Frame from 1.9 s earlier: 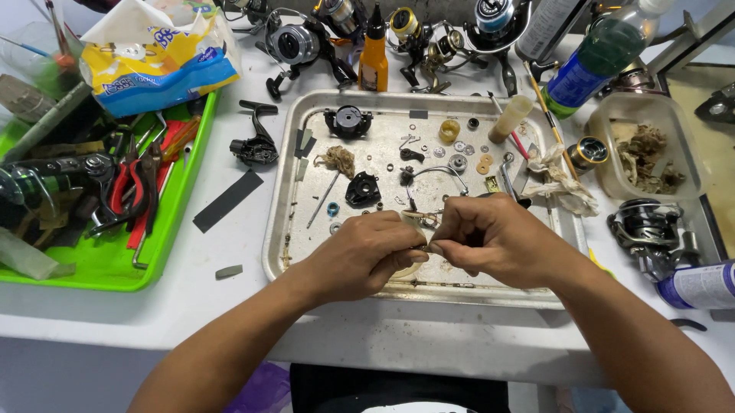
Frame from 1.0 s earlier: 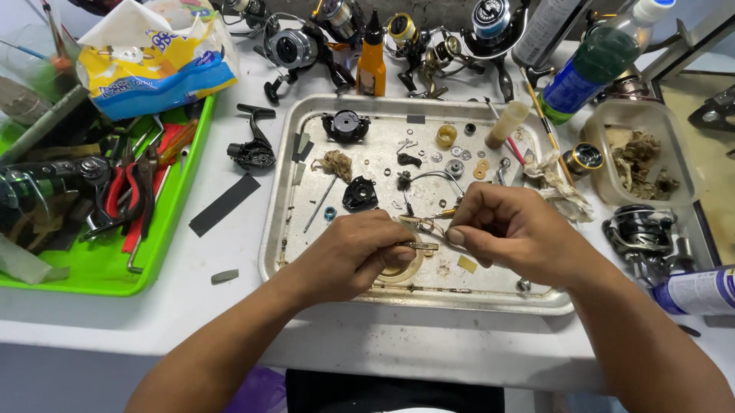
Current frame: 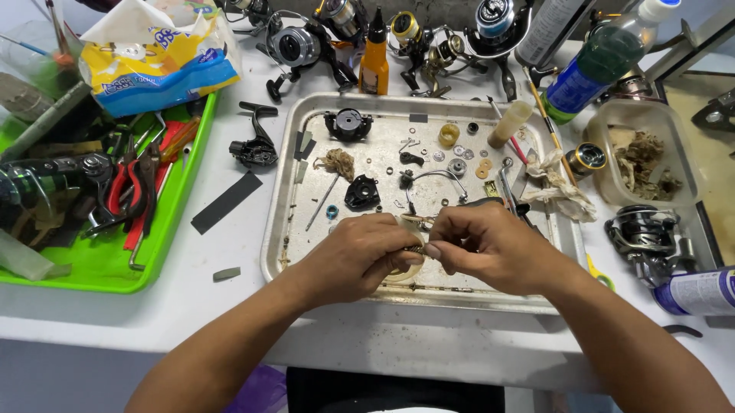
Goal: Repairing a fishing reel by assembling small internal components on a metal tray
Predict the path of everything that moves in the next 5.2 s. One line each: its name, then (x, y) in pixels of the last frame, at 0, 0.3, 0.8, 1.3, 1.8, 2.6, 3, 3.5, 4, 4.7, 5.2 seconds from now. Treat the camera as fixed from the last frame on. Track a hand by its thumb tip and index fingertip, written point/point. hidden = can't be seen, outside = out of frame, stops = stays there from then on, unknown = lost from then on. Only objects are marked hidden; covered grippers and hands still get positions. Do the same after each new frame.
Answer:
small grooved metal worm shaft: (416, 249) (413, 250) (416, 247) (416, 246) (418, 248) (414, 245) (415, 244) (410, 233) (410, 232) (412, 236) (413, 237)
small folded gray sandpaper piece: (424, 250) (420, 250) (425, 246) (427, 246) (428, 247) (422, 246) (426, 242) (414, 228) (413, 226) (413, 224) (418, 236)
left hand: (420, 254)/(413, 262) (421, 256)/(411, 262) (417, 252)/(421, 248) (414, 252)/(414, 247) (416, 252)/(416, 248) (416, 250)/(415, 247) (413, 250)/(408, 250) (413, 243)/(409, 241) (412, 239)/(407, 235) (412, 238)/(410, 235) (410, 240)/(414, 232)
right hand: (430, 250)/(438, 258) (426, 250)/(437, 262) (426, 246)/(426, 260) (430, 247)/(430, 260) (429, 246)/(429, 260) (423, 246)/(428, 259) (427, 242)/(429, 255) (420, 229)/(424, 244) (420, 221)/(416, 230) (420, 219)/(422, 231) (419, 238)/(419, 242)

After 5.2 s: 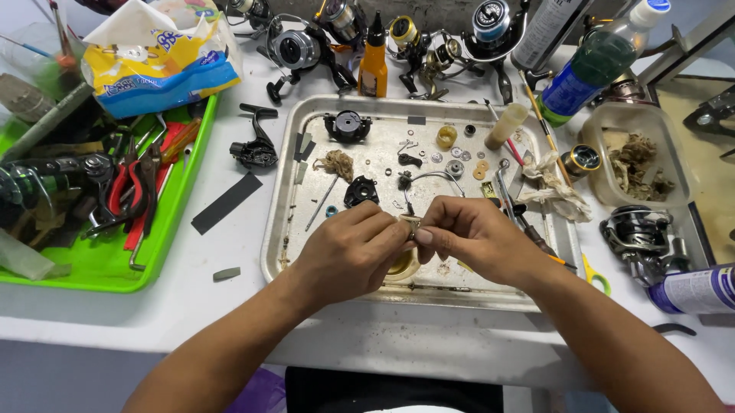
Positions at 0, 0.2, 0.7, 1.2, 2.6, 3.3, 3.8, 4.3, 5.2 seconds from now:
small grooved metal worm shaft: (411, 236) (412, 241) (417, 254) (415, 258) (419, 276) (421, 275) stops
small folded gray sandpaper piece: (416, 235) (420, 242) (427, 255) (421, 259) (430, 278) (431, 278) hidden hidden hidden
left hand: (408, 239)/(412, 231) (406, 244)/(409, 234) (413, 254)/(405, 253) (412, 253)/(402, 258) (421, 281)/(405, 277) (420, 279)/(409, 276) (417, 271)/(408, 267) (412, 257)/(414, 257) (420, 268)/(413, 260)
right hand: (417, 237)/(418, 241) (421, 244)/(418, 249) (425, 258)/(427, 267) (422, 261)/(431, 272) (429, 281)/(443, 287) (427, 279)/(444, 285) (422, 275)/(440, 280) (424, 274)/(443, 276) (426, 272)/(449, 276)

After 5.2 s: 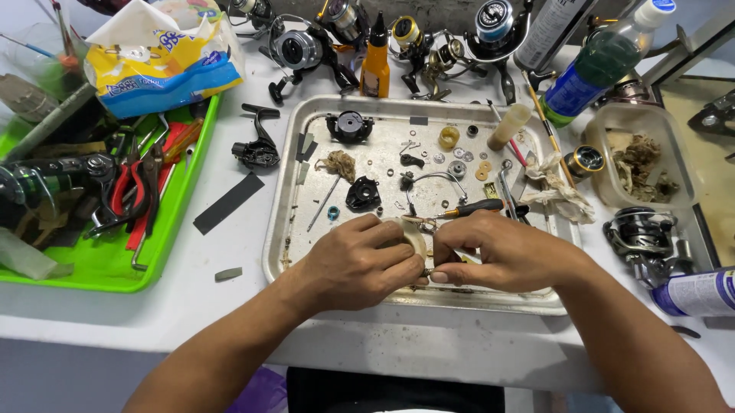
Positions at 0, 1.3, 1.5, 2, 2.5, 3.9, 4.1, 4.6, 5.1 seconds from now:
small grooved metal worm shaft: (426, 272) (425, 268) (425, 265) (426, 261) (423, 265) (432, 281) (432, 283) (428, 258) (420, 252)
left hand: (423, 269)/(416, 261) (421, 266)/(413, 262) (420, 262)/(413, 258) (419, 257)/(411, 255) (416, 253)/(412, 255) (424, 274)/(413, 272) (425, 276)/(414, 273) (421, 261)/(416, 254) (418, 251)/(417, 246)
right hand: (429, 273)/(452, 277) (428, 266)/(448, 275) (430, 264)/(451, 270) (434, 258)/(451, 264) (429, 261)/(450, 264) (438, 285)/(450, 287) (432, 288)/(447, 291) (441, 255)/(445, 266) (429, 255)/(436, 258)

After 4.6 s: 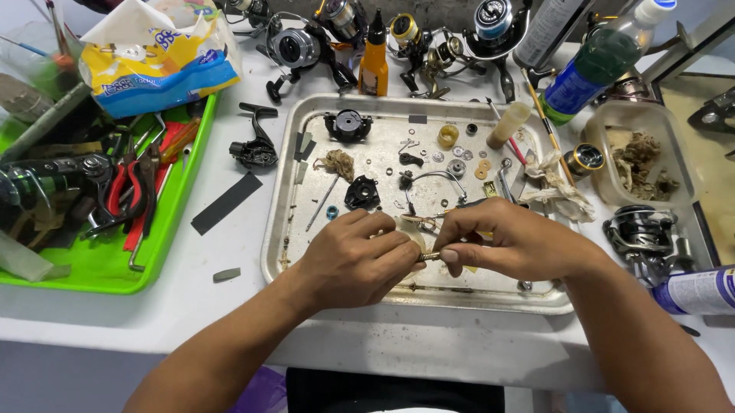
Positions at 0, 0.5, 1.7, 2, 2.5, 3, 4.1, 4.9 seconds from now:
small grooved metal worm shaft: (427, 257) (420, 251) (416, 242) (419, 244) (418, 245) (419, 249) (413, 242) (415, 241)
small folded gray sandpaper piece: (441, 255) (426, 250) (429, 240) (433, 243) (425, 245) (433, 248) (420, 242) (423, 240)
left hand: (421, 260)/(416, 253) (417, 250)/(417, 245) (414, 247)/(412, 244) (415, 248)/(409, 247) (420, 253)/(411, 255) (417, 253)/(408, 256) (414, 249)/(405, 246) (411, 248)/(406, 245)
right hand: (441, 254)/(445, 265) (429, 254)/(435, 257) (435, 240)/(430, 247) (439, 241)/(431, 252) (429, 248)/(432, 262) (435, 244)/(440, 262) (422, 245)/(426, 254) (428, 240)/(426, 250)

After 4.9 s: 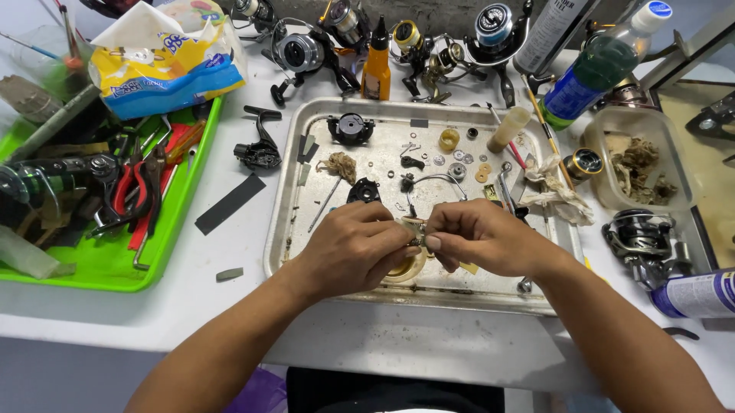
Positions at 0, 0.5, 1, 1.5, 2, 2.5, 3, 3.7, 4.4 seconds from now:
small folded gray sandpaper piece: (425, 241) (429, 242) (421, 244) (430, 243) (431, 247) (425, 252) (455, 217) (423, 252) (430, 254)
left hand: (413, 249)/(407, 246) (410, 246)/(416, 235) (410, 245)/(419, 231) (412, 247)/(417, 232) (415, 250)/(417, 243) (414, 253)/(412, 251) (415, 251)/(407, 249) (416, 254)/(402, 260) (418, 256)/(406, 262)
right hand: (430, 242)/(428, 251) (433, 242)/(432, 250) (426, 246)/(431, 254) (433, 244)/(430, 252) (434, 247)/(431, 258) (431, 254)/(427, 265) (464, 219)/(449, 221) (429, 253)/(430, 264) (433, 252)/(439, 268)

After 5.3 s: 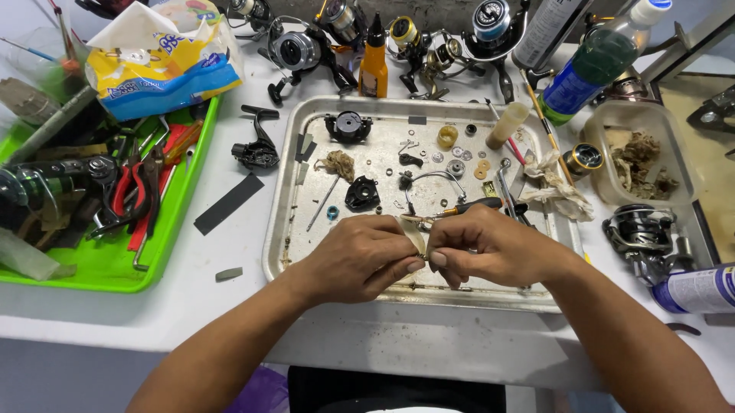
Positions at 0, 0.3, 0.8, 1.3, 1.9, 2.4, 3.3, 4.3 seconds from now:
small grooved metal worm shaft: (421, 257) (422, 257) (420, 256) (422, 249) (418, 230) (424, 239) (422, 239) (423, 245)
small folded gray sandpaper piece: (432, 262) (432, 262) (428, 262) (448, 224) (435, 216) (426, 229) (431, 229) (430, 247)
left hand: (425, 256)/(409, 268) (427, 260)/(410, 270) (423, 260)/(409, 271) (412, 249)/(403, 263) (409, 240)/(406, 246) (423, 252)/(431, 246) (427, 254)/(435, 254) (417, 248)/(425, 241)
right hand: (431, 256)/(441, 275) (431, 259)/(442, 276) (428, 259)/(440, 276) (463, 220)/(449, 231) (440, 227)/(428, 209) (435, 235)/(427, 226) (439, 232)/(426, 227) (433, 246)/(431, 254)

